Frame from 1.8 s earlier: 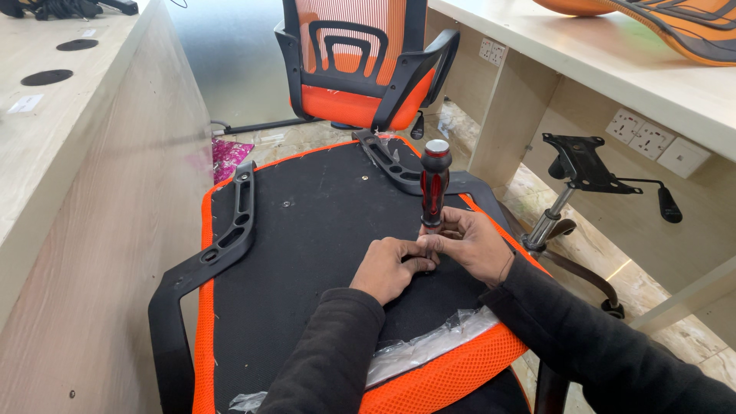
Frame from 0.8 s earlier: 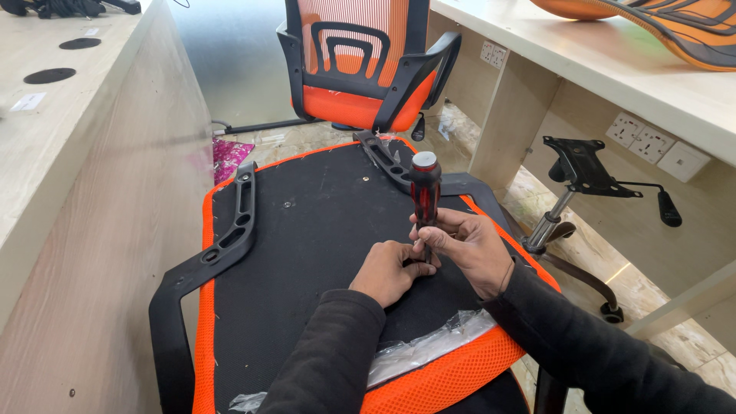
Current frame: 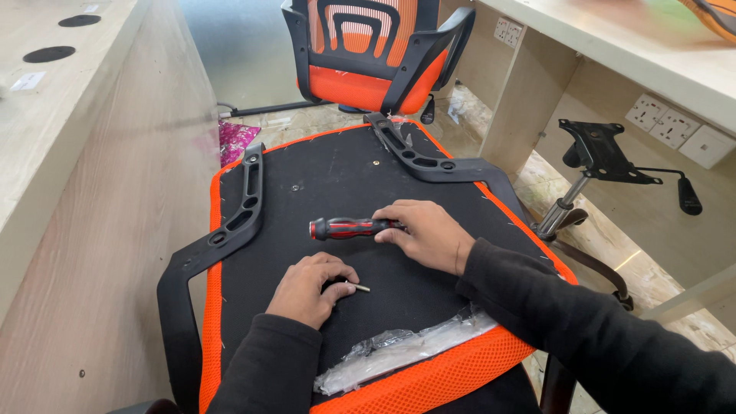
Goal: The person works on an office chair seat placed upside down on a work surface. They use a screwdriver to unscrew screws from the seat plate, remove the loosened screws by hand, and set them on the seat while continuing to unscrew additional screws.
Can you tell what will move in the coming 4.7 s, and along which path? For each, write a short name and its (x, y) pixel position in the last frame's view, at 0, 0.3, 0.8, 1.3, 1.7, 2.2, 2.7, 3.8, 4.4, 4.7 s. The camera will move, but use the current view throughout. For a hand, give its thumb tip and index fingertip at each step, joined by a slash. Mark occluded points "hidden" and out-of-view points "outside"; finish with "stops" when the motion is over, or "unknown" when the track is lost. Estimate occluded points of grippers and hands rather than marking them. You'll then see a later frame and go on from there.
red and black screwdriver: (366, 228) (360, 238) (324, 215) (313, 211) (294, 221) (293, 229) (298, 230) (299, 227) (292, 230) (287, 229)
silver metal screw: (358, 286) (326, 259) (326, 291) hidden hidden hidden hidden hidden hidden hidden
left hand: (352, 289)/(354, 282) (319, 262)/(320, 260) (318, 285)/(318, 282) (305, 288)/(301, 287) (284, 285)/(290, 276) (310, 300)/(304, 287) (314, 299)/(315, 289) (328, 295)/(326, 292) (334, 296)/(315, 300) (335, 298)/(317, 297)
right hand: (380, 239)/(378, 219) (371, 247)/(368, 230) (325, 231)/(315, 236) (315, 228)/(299, 231) (295, 244)/(287, 245) (295, 259)/(284, 254) (298, 258)/(288, 252) (311, 233)/(287, 257) (302, 249)/(291, 244) (297, 253)/(296, 238)

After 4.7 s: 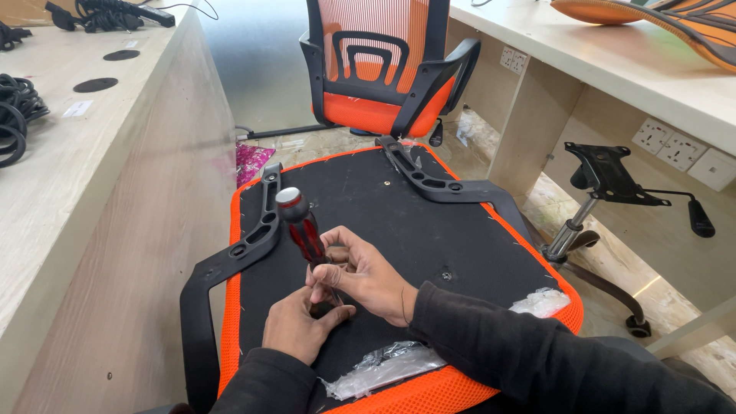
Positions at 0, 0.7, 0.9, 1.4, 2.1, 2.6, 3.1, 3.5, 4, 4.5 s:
right hand: (317, 266)/(316, 253) (319, 259)/(304, 258) (319, 273)/(308, 254) (317, 286)/(316, 275) (321, 289)/(325, 277) (323, 287)/(326, 278) (322, 291)/(325, 286) (322, 285)/(316, 284) (325, 285)/(319, 284) (323, 283)/(322, 283)

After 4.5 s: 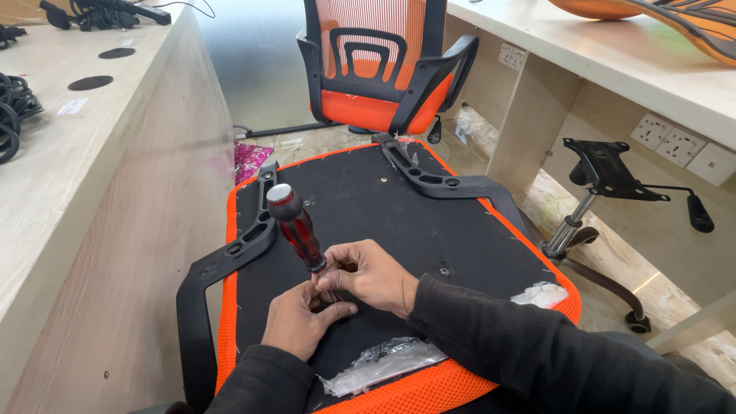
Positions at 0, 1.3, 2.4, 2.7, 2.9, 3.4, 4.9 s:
red and black screwdriver: (306, 244) (315, 236) (307, 241) (318, 234) (314, 241) (320, 235) (324, 234)
right hand: (320, 282)/(319, 282) (323, 275)/(316, 275) (321, 279)/(324, 278) (319, 276)/(322, 272) (323, 276)/(327, 272) (322, 276)/(328, 268) (325, 272)/(326, 265)

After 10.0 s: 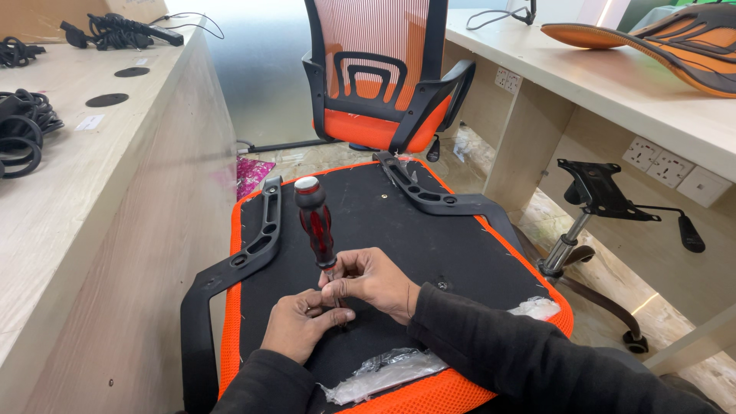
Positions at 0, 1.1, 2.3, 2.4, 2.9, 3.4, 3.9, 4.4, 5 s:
red and black screwdriver: (323, 245) (318, 246) (321, 243) (319, 242) (321, 244) (316, 244) (316, 244) (322, 244) (327, 272)
left hand: (348, 315)/(345, 308) (349, 316)/(345, 309) (348, 314)/(347, 308) (347, 314)/(346, 308) (348, 314)/(347, 307) (350, 313)/(347, 306) (350, 315)/(347, 310) (350, 315)/(346, 305) (362, 322)/(342, 313)
right hand: (328, 289)/(327, 285) (326, 287)/(327, 286) (326, 280)/(320, 285) (326, 282)/(321, 284) (328, 280)/(324, 287) (327, 280)/(324, 282) (327, 282)/(326, 281) (326, 284)/(325, 284) (378, 267)/(355, 264)

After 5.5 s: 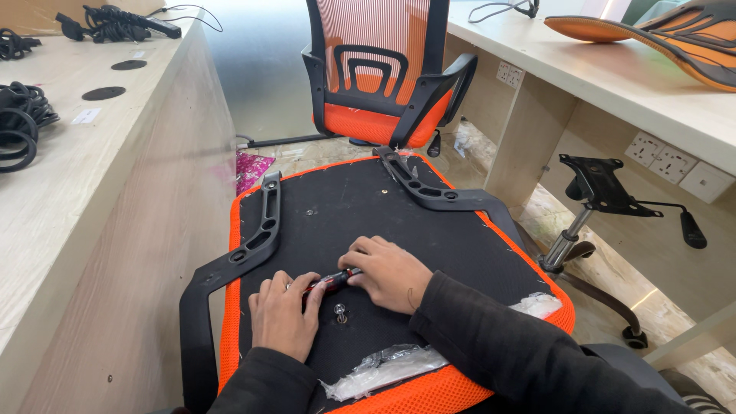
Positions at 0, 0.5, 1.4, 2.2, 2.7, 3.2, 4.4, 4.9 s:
red and black screwdriver: (337, 279) (337, 275) (337, 274) (322, 281) (349, 259) (346, 257) (345, 268) (345, 267)
left hand: (322, 286)/(315, 276) (320, 287)/(312, 278) (321, 286)/(312, 279) (292, 295)/(279, 245) (305, 303)/(293, 237) (307, 306)/(298, 239) (321, 299)/(331, 271) (322, 298)/(329, 271)
right hand: (351, 282)/(344, 270) (345, 327)/(331, 330) (355, 311)/(344, 322) (325, 287)/(308, 275) (312, 302)/(299, 285) (315, 305)/(307, 292) (344, 312)/(332, 308) (333, 324)/(342, 309)

